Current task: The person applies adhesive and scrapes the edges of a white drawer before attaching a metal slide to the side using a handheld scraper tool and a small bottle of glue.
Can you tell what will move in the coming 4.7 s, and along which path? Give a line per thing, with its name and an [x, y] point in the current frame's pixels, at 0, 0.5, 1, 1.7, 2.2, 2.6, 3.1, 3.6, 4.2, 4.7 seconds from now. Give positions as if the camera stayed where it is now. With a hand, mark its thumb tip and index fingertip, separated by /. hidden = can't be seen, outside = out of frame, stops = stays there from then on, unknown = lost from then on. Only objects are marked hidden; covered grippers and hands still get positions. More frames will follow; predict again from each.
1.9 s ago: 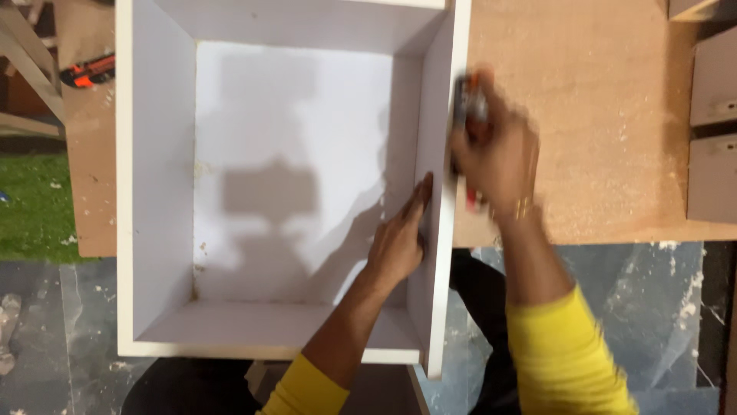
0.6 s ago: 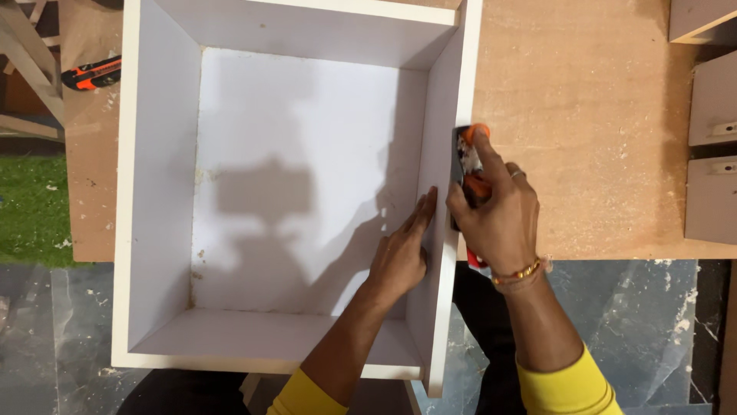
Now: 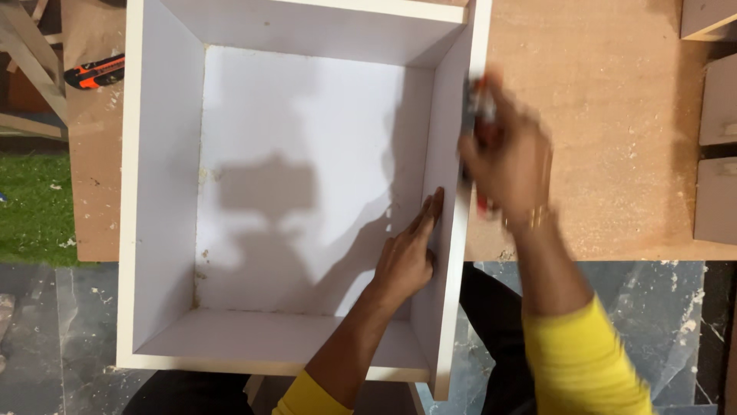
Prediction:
white drawer with metal slide: [302, 187] [295, 187] [301, 190] [309, 192] [307, 191] [303, 190] [291, 188] [291, 191] [298, 195] [294, 203]
small black and orange hand plane: [480, 136] [499, 28] [497, 13] [503, 6] [493, 93] [513, 67] [523, 205] [516, 201] [520, 203] [527, 273]
left hand: [417, 252]/[437, 189] [418, 253]/[437, 193] [417, 251]/[437, 193] [418, 253]/[438, 191] [420, 251]/[441, 193] [424, 244]/[441, 199] [470, 162]/[438, 131] [477, 135]/[441, 96] [451, 258]/[428, 213] [453, 232]/[428, 195]
right hand: [476, 136]/[496, 77] [487, 14]/outside outside outside [489, 85]/[518, 31] [508, 60]/[549, 3] [532, 199]/[552, 168] [520, 193]/[544, 162] [525, 198]/[547, 164] [538, 276]/[550, 230]

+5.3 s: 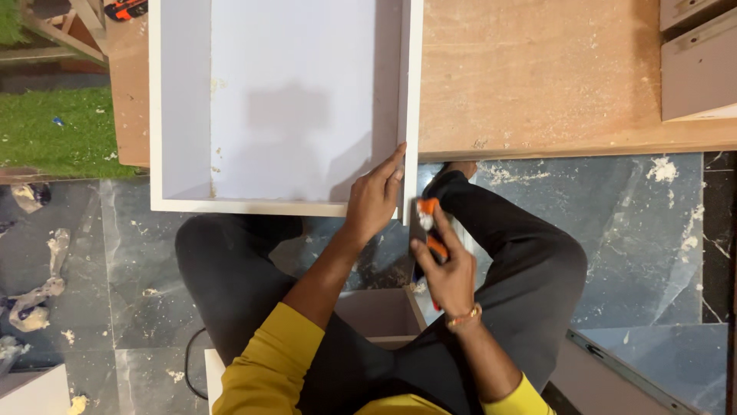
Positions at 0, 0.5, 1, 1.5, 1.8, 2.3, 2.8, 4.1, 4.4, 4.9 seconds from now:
white drawer with metal slide: [286, 92] [291, 99] [287, 100] [289, 96] [284, 97] [288, 86] [300, 73] [299, 68] [284, 83] [284, 83]
small black and orange hand plane: [428, 244] [433, 173] [433, 215] [435, 67] [427, 247] [433, 39] outside hidden [486, 85] [491, 94]
left hand: [400, 173]/[403, 143] [407, 179]/[407, 146] [407, 179]/[408, 149] [407, 188]/[409, 159] [405, 183]/[407, 155] [418, 187]/[409, 155] [434, 202]/[411, 153] [424, 186]/[412, 151] [407, 166]/[432, 145] outside
right hand: [415, 245]/[437, 208] [423, 173]/[445, 133] [422, 219]/[446, 179] [432, 72]/[453, 32] [416, 255]/[439, 214] [431, 48]/[449, 2] outside unknown

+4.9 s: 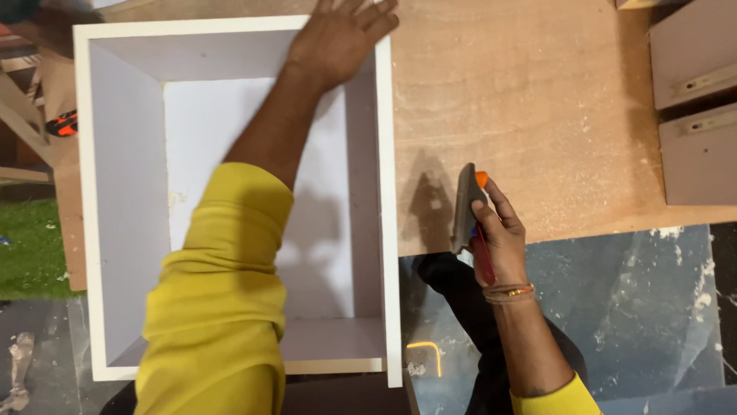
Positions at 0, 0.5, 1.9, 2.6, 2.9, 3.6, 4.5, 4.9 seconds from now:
white drawer with metal slide: [240, 198] [240, 198] [240, 198] [257, 209] [286, 197] [310, 205] [333, 272] [334, 286]
small black and orange hand plane: [470, 214] [481, 211] [539, 204] [529, 207] stops
left hand: [362, 41]/[394, 22] [374, 263]/[403, 255] [381, 386]/[400, 370] [220, 380]/[203, 385] [286, 351]/[277, 335] [310, 367]/[312, 353] [299, 302]/[312, 297] [276, 288]/[291, 276]
right hand: [476, 204]/[483, 177] [488, 199]/[494, 173] [527, 215]/[549, 181] [469, 160]/[516, 132] [364, 56]/outside [382, 90]/[395, 59] [375, 396]/[379, 377] [391, 385]/[400, 376]

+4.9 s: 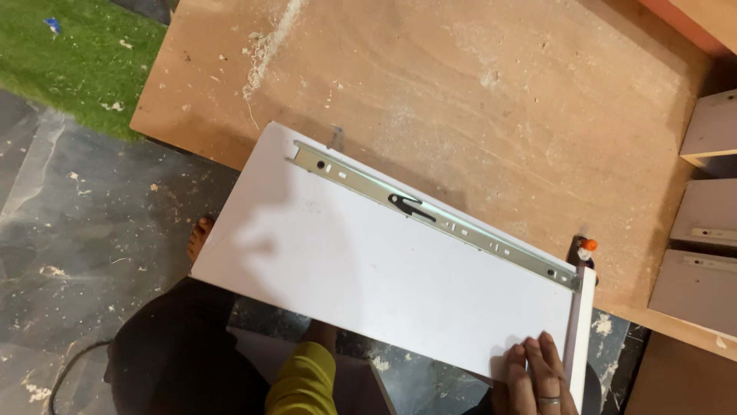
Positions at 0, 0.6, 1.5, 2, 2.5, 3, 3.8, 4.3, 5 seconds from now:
white drawer with metal slide: [397, 263] [391, 271] [366, 274] [368, 280] [354, 241] [356, 238] [371, 273] [383, 276] [351, 247]
small black and orange hand plane: [583, 258] [583, 258] [583, 258] [583, 258] [583, 258] [583, 258] [593, 257] [584, 268] [590, 403]
left hand: [326, 243]/[337, 239] [320, 236]/[335, 227] [352, 269]/[381, 259] [341, 320]/[354, 296] [343, 295]/[347, 276] [342, 287]/[345, 269] [528, 304]/[536, 277] [540, 319]/[545, 279] [525, 311]/[523, 273]
right hand: [502, 357]/[517, 350] [495, 363]/[504, 349] [478, 362]/[482, 344] outside/[540, 399] [459, 360]/[488, 333] [457, 358]/[488, 325] [577, 267]/[605, 265] [579, 266]/[588, 267] [611, 409]/[593, 385]

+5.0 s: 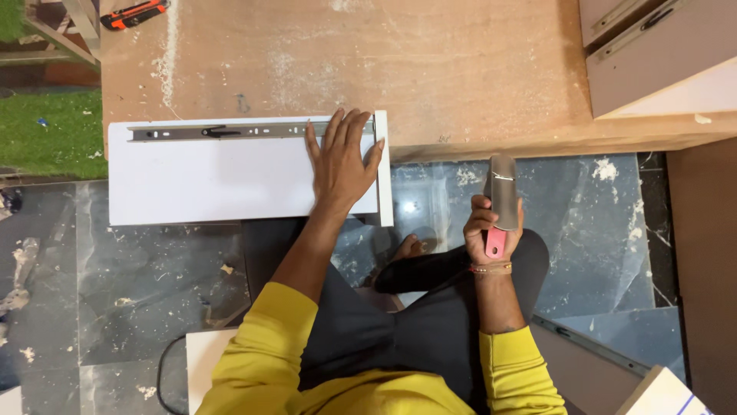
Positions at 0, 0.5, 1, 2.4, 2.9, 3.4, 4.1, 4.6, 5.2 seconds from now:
small black and orange hand plane: [501, 202] [486, 213] [454, 218] [406, 194] [409, 148] [412, 228] [410, 213] [410, 248] [408, 240]
left hand: [380, 143]/[364, 115] [379, 140]/[371, 119] [405, 202]/[395, 141] [373, 125]/[374, 100] stops
right hand: [522, 198]/[493, 184] [509, 211]/[477, 194] [448, 220]/[470, 182] [393, 200]/[406, 155] [396, 153]/[409, 106] [397, 225]/[411, 179] [398, 213]/[408, 169] [395, 238]/[409, 195] [392, 238]/[407, 195]

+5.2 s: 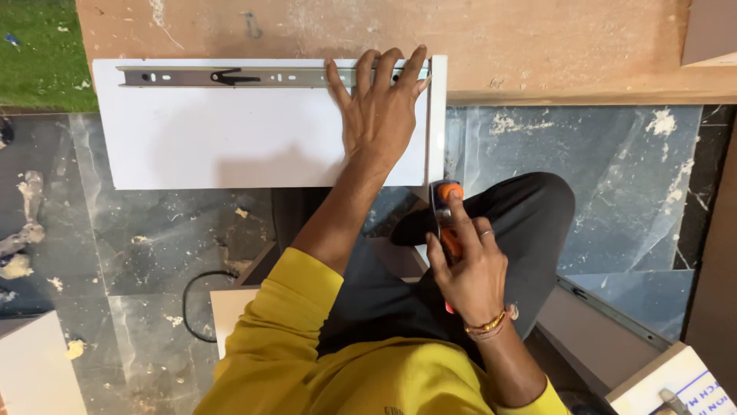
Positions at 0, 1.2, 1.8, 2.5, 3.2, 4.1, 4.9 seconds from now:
small black and orange hand plane: [448, 234] [449, 234] [449, 233] [452, 217] [453, 213] [453, 85] [457, 150]
right hand: [432, 233]/[456, 187] [434, 227]/[457, 181] [433, 228]/[456, 181] [436, 213]/[459, 163] [439, 207]/[462, 158] [441, 95]/[463, 32] [443, 149]/[465, 92]

